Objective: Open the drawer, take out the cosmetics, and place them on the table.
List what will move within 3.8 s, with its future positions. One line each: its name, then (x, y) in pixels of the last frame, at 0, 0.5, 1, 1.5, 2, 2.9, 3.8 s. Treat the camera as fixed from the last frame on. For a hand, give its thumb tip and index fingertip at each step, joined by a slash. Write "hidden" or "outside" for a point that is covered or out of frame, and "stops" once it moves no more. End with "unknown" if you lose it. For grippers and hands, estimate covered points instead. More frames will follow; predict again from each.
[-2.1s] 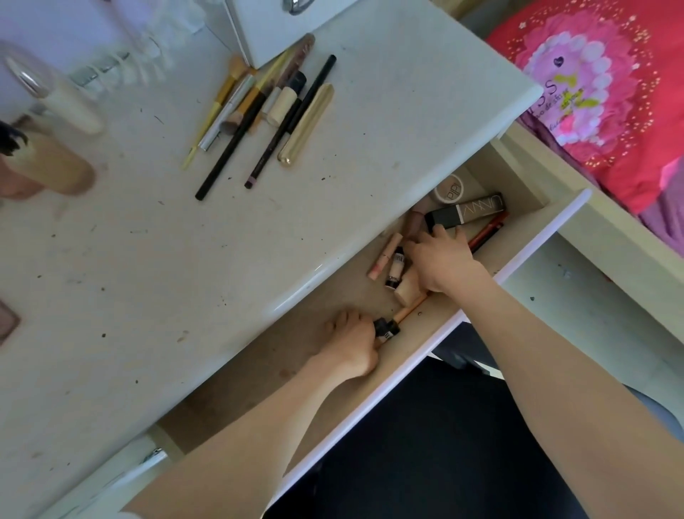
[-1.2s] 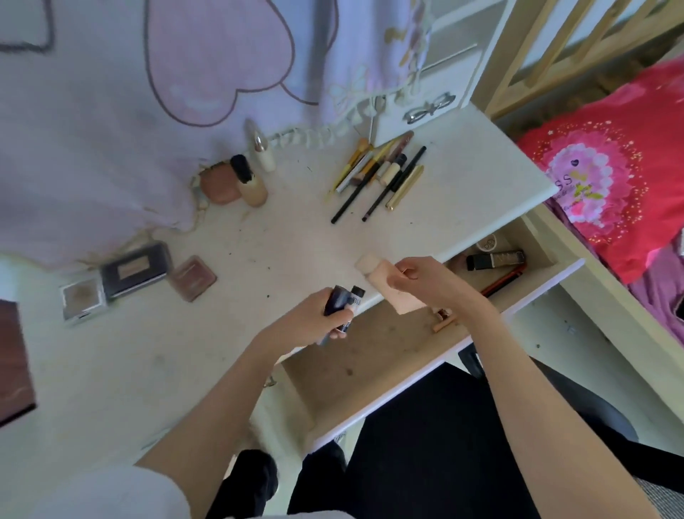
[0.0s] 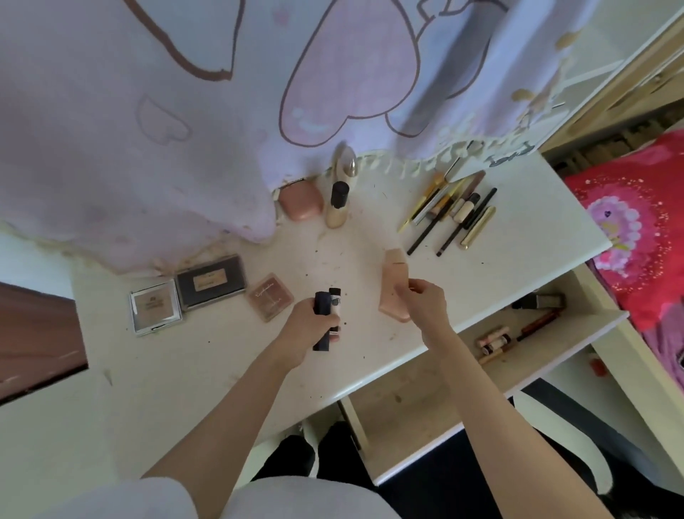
peach cosmetic tube: (394, 286) (381, 198) (374, 189) stops
navy lipstick and white stick bunch: (327, 316) (360, 271) (386, 249) (433, 240) (436, 249) stops
bunch of pink concealer sticks: (495, 342) (495, 342) (495, 342) (495, 342) (495, 342) (507, 341) (515, 343)
red and black makeup pencils: (538, 324) (538, 324) (538, 324) (538, 324) (538, 324) (545, 320) (560, 330)
left hand: (337, 321)/(336, 311) (375, 265)/(369, 262) (395, 251)/(387, 248) (438, 246)/(433, 224) (432, 284)/(436, 263) (487, 358)/(499, 331) (522, 347)/(514, 330)
right hand: (401, 285)/(395, 284) (390, 192)/(387, 196) (437, 188)/(428, 195) (493, 226)/(501, 235) (531, 282)/(529, 295) (535, 324)/(526, 321) (534, 332)/(533, 330)

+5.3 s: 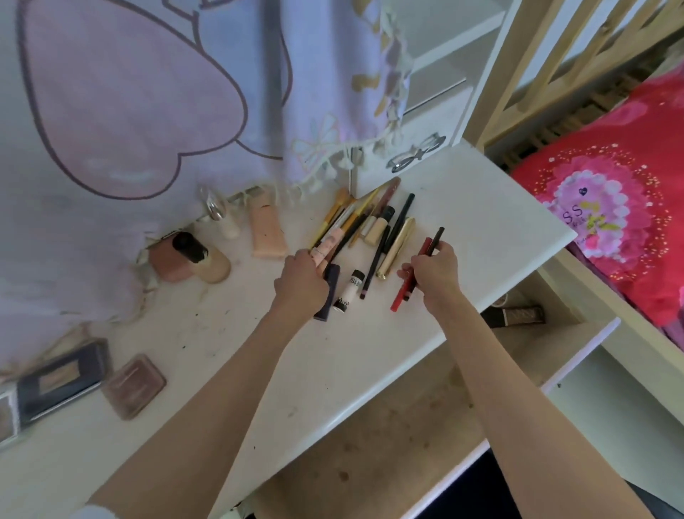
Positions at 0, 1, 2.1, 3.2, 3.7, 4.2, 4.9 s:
bunch of pink concealer sticks: (326, 247) (374, 238) (379, 244) (362, 251) stops
red and black makeup pencils: (417, 270) (405, 251) (408, 257) stops
square foundation bottle with black cap: (513, 317) (513, 317) (513, 317) (498, 325) (496, 322) (508, 328) (268, 249)
dusky pink lip gloss: (469, 321) (469, 321) (469, 321) (469, 321) (476, 336) (478, 367) (208, 320)
left hand: (320, 269)/(312, 259) (365, 258)/(359, 215) (384, 269)/(370, 229) (468, 340)/(470, 310) (477, 343)/(477, 325) (478, 365)/(476, 346) (198, 325)/(188, 326)
right hand: (415, 263)/(426, 242) (393, 275)/(403, 243) (404, 287)/(418, 251) (506, 326)/(505, 310) (518, 334)/(509, 319) (504, 335)/(511, 317) (256, 263)/(264, 240)

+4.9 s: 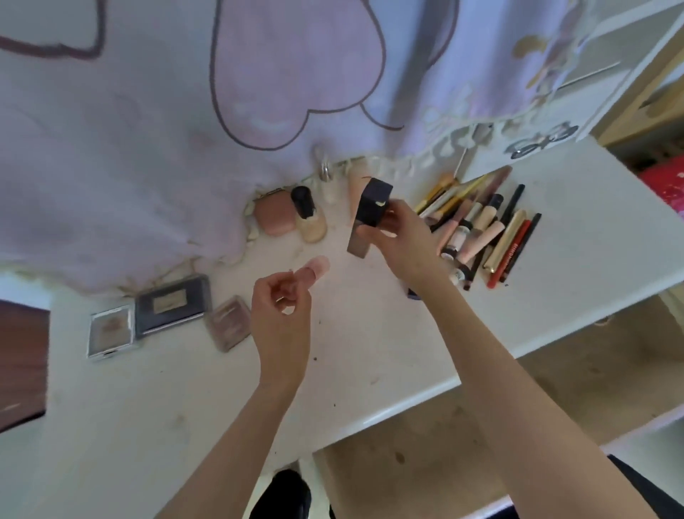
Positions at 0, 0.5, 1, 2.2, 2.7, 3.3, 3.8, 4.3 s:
square foundation bottle with black cap: (368, 217) (334, 203) stops
dusky pink lip gloss: (309, 274) (259, 277) (312, 286) (397, 269) stops
small round eyeshadow pot: (602, 320) (602, 320) (602, 320) (602, 320) (602, 320) (600, 312) (587, 333) (594, 364)
small clear square compact: hidden hidden hidden hidden hidden (523, 315) (524, 356) (519, 430)
left hand: (302, 276)/(293, 275) (254, 281)/(245, 286) (307, 289)/(300, 293) (400, 296)/(397, 272) (531, 411)/(548, 381) (516, 357)/(531, 319) (517, 371)/(530, 359) (524, 436)/(528, 416)
right hand: (361, 227)/(370, 207) (333, 214)/(333, 189) (366, 216)/(372, 189) (478, 306)/(504, 283) (601, 376)/(605, 343) (583, 343)/(589, 310) (581, 357)/(584, 330) (587, 365)/(620, 342)

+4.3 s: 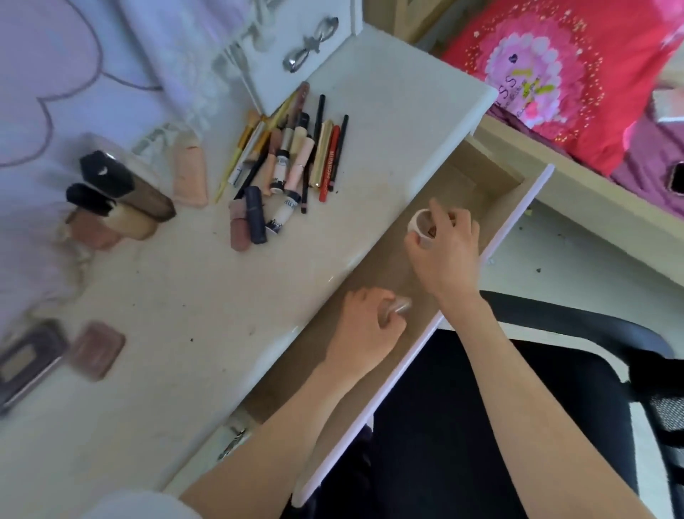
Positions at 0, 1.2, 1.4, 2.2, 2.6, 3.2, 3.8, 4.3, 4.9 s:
wooden drawer with lilac front: (390, 310) (390, 310) (390, 310) (390, 310) (390, 310) (402, 296) (370, 282) (349, 272) (273, 399)
small round eyeshadow pot: (423, 225) (17, 444) (5, 438) stops
small clear square compact: (393, 309) outside outside outside stops
left hand: (394, 312)/(395, 295) outside outside outside/(70, 500) outside/(313, 458) (290, 480)/(284, 413) (267, 447)/(220, 386) (249, 428)/(221, 385) outside/(25, 473)
right hand: (414, 228)/(434, 196) (35, 451)/(25, 429) (29, 447)/(21, 430) (137, 492)/(162, 445) (362, 425)/(393, 395) (359, 380)/(355, 359) (323, 352)/(334, 335) (305, 341)/(301, 345) (95, 466)/(113, 382)

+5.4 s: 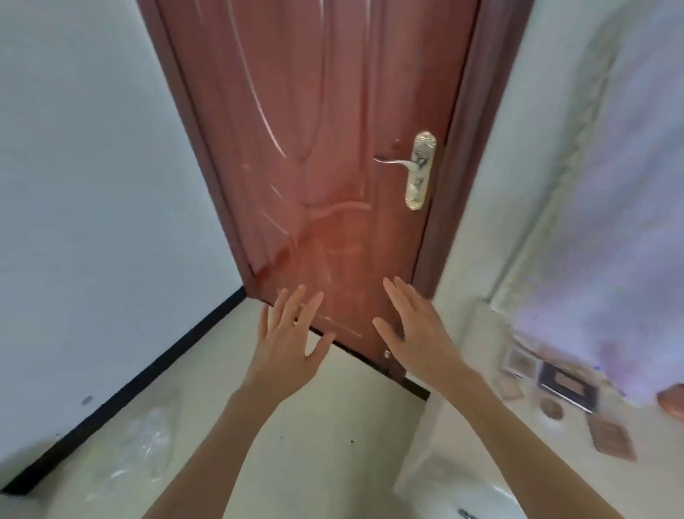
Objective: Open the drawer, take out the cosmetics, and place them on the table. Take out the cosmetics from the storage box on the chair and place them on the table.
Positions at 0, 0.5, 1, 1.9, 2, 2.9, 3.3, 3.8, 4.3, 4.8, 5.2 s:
left hand: (332, 331)/(320, 290) outside unknown
right hand: (374, 313)/(384, 272) outside unknown

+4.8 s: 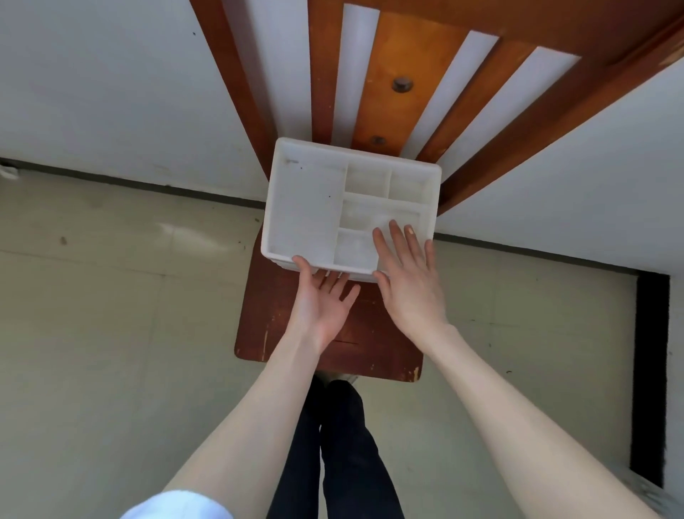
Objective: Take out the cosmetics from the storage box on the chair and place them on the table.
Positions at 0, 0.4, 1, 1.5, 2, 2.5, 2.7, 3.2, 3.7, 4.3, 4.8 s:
clear plastic organizer drawer: (337, 274) (337, 274) (335, 298) (333, 313) (335, 318) (335, 318) (335, 318) (335, 318) (335, 318) (335, 318) hidden
peach square makeup palette: hidden hidden (345, 288) (345, 288) (341, 294) (327, 297) (330, 299) (335, 312) (365, 329) outside outside
clear false eyelash case: hidden hidden (342, 312) (342, 312) (338, 315) (354, 304) (357, 305) (360, 308) (338, 348) outside hidden
left hand: (300, 252)/(335, 258) (300, 260)/(332, 264) (297, 313)/(328, 317) (294, 337)/(319, 345) (308, 309)/(312, 280) (315, 300)/(312, 284) (317, 302)/(311, 282) (302, 301)/(317, 289) (320, 323)/(319, 318) (571, 470)/(571, 454) outside
right hand: (378, 267)/(378, 226) (381, 267)/(379, 225) (387, 265)/(383, 222) (384, 267)/(381, 224) (354, 307)/(365, 276) (338, 307)/(350, 294) (343, 314)/(345, 303) (349, 316)/(346, 311) (386, 329)/(377, 325) outside outside

